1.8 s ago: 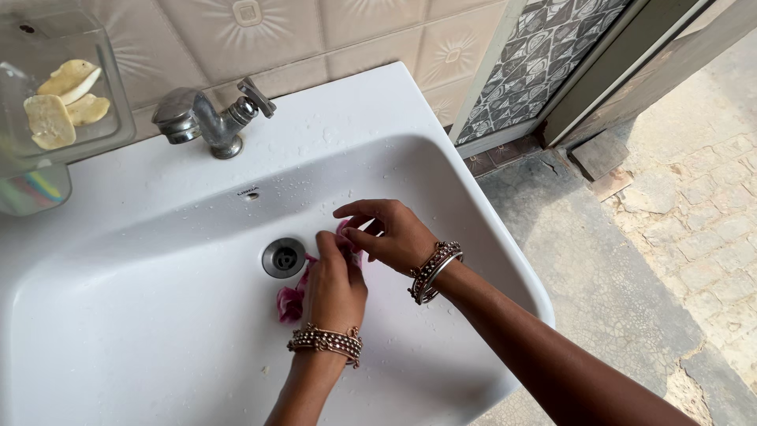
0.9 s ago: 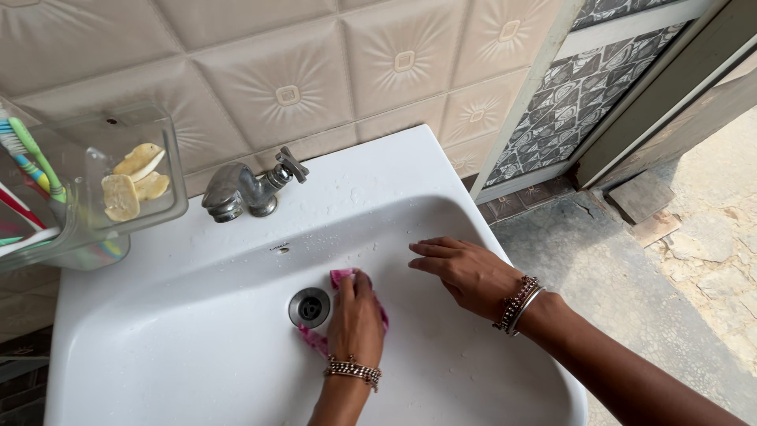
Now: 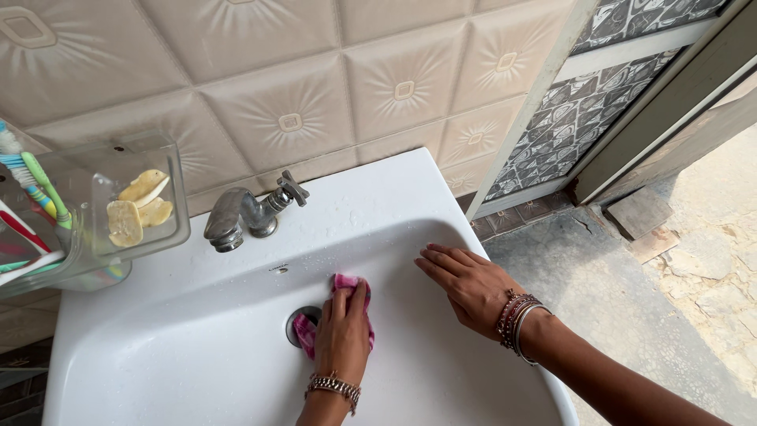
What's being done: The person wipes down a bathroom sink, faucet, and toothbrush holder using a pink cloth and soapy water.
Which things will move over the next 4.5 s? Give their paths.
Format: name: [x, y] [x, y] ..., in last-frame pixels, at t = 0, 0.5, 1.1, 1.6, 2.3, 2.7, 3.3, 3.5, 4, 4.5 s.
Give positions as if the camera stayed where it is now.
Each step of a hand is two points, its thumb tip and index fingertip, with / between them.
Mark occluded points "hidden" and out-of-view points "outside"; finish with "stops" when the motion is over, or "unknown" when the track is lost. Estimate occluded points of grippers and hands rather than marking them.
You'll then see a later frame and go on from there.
pink cloth: [339, 305] [349, 292] [369, 223] [337, 245] [406, 316] [427, 357] [398, 400] [386, 406] [412, 390] [427, 373]
left hand: [371, 315]/[366, 282] [353, 297]/[357, 271] [381, 237]/[381, 207] [363, 245]/[359, 210] [419, 359]/[435, 321] [457, 409]/[475, 367] outside/[447, 396] [445, 368]/[447, 359] [486, 397]/[478, 374] outside/[459, 385]
right hand: [455, 287]/[421, 254] [465, 285]/[421, 235] [460, 272]/[424, 214] [469, 263]/[436, 202] [478, 267]/[437, 219] [505, 333]/[463, 285] [517, 360]/[463, 318] [509, 363]/[464, 313] [509, 371]/[480, 304] [515, 361]/[469, 301]

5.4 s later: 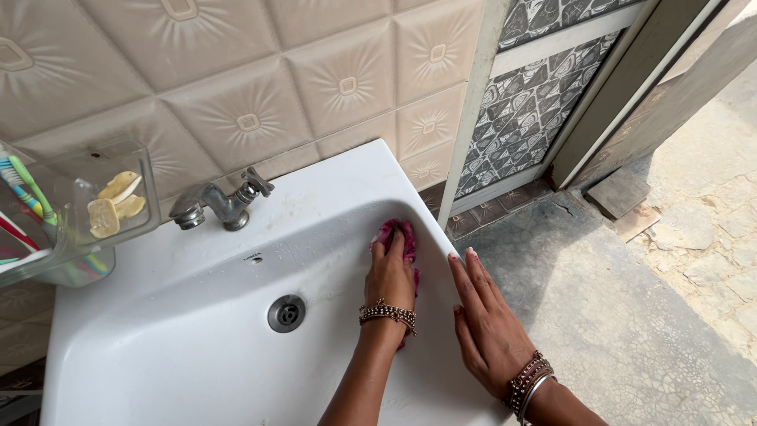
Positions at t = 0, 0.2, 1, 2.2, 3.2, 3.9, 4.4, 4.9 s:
pink cloth: [397, 243] [434, 284] [426, 230] outside outside outside [248, 406] [325, 386]
left hand: [406, 264]/[401, 235] [446, 319]/[463, 277] [433, 262]/[439, 221] outside outside outside/[282, 416] outside/[277, 408] [306, 377]/[316, 366]
right hand: [462, 313]/[458, 254] [458, 306]/[462, 250] [478, 338]/[473, 252] [411, 379]/[411, 370] outside [289, 354]/[266, 321] [347, 368]/[319, 338] [317, 329]/[319, 325]

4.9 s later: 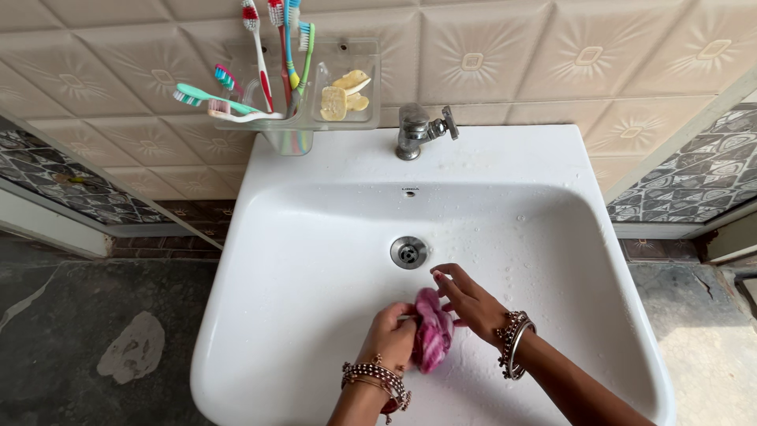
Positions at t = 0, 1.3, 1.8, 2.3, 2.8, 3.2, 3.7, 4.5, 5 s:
pink cloth: [432, 330] [325, 339] [337, 320] [305, 316] [302, 324] [270, 230] [259, 214] [399, 355] [414, 320]
left hand: [418, 314]/[427, 309] [254, 312]/[267, 293] [265, 318]/[279, 299] [243, 311]/[251, 277] [221, 306]/[232, 268] [207, 302]/[211, 257] [211, 302]/[211, 263] [403, 388]/[390, 382] [449, 368]/[437, 350]
right hand: [441, 276]/[436, 275] [346, 377]/[306, 352] [357, 348]/[330, 323] [322, 366]/[294, 317] [309, 364]/[286, 328] [300, 282]/[266, 235] [289, 261]/[237, 209] [416, 377]/[399, 339] [487, 334]/[487, 307]

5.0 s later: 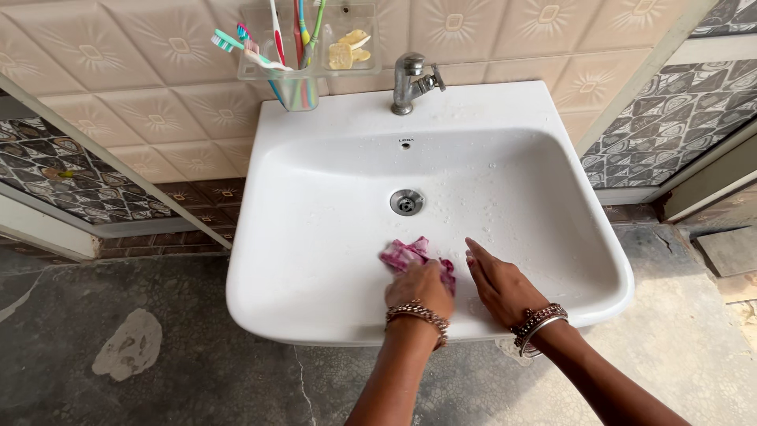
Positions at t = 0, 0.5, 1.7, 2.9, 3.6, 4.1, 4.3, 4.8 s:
pink cloth: [415, 260] [362, 244] [349, 207] [374, 213] [303, 188] [337, 234] [338, 238] [373, 202]
left hand: [447, 296]/[436, 286] [332, 249]/[326, 237] [346, 213]/[338, 197] [393, 239]/[393, 207] [341, 209]/[326, 180] [338, 219]/[330, 218] [340, 227]/[332, 221] [395, 219]/[375, 196]
right hand: [478, 265]/[476, 249] [452, 290]/[440, 256] [365, 233]/[363, 219] [424, 219]/[411, 187] [423, 220]/[410, 188] [424, 224]/[409, 195] [422, 224]/[407, 194] [426, 223]/[415, 195]

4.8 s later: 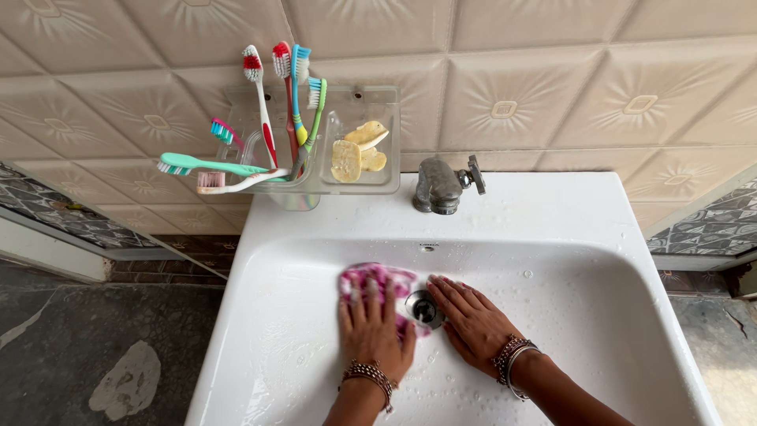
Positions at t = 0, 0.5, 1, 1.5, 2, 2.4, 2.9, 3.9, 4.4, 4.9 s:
pink cloth: [378, 289] [454, 287] [556, 338] [574, 244] [486, 195] [537, 181] [557, 181] [480, 157] [444, 214] [431, 260]
left hand: [405, 315]/[381, 278] [496, 309]/[457, 281] [538, 341]/[550, 304] [564, 260]/[581, 219] [512, 234]/[487, 193] [558, 224]/[549, 186] [587, 219]/[572, 189] [486, 182]/[477, 168] [431, 243]/[422, 197] [425, 263]/[405, 217]
right hand: [443, 323]/[431, 282] [497, 295]/[475, 263] [563, 306]/[526, 283] [603, 264]/[571, 196] [583, 228]/[572, 183] [601, 232]/[584, 161] [591, 217]/[600, 158] [565, 220]/[555, 181] [472, 227]/[463, 195] [475, 197]/[458, 168]

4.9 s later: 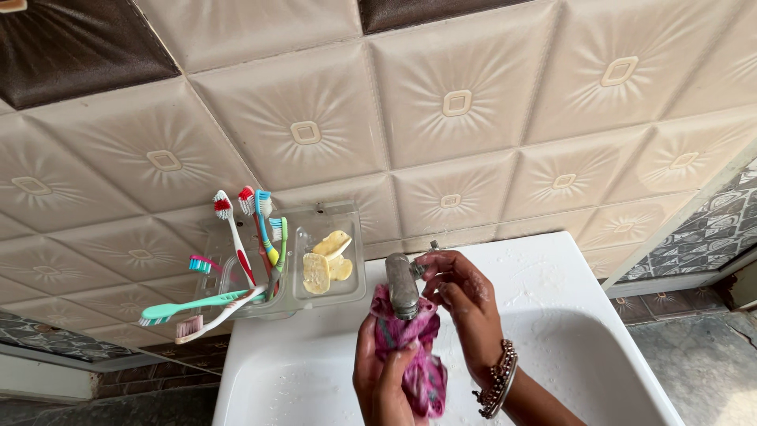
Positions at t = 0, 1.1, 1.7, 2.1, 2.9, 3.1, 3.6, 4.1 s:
pink cloth: [410, 346] [402, 238] [409, 287] [404, 245] [418, 262] [428, 268] [438, 253] [456, 271]
left hand: [404, 350]/[381, 304] [362, 259]/[379, 243] [364, 248]/[378, 233] [363, 259]/[381, 231] [351, 256]/[362, 204] [350, 253]/[365, 204] [357, 253]/[371, 217] [340, 318]/[340, 298]
right hand: [439, 284]/[419, 258] [406, 253]/[412, 257] [416, 300]/[395, 277] [410, 259]/[403, 246] [410, 256]/[390, 251] [420, 271]/[396, 261] [462, 302]/[422, 263] [453, 325]/[450, 268]

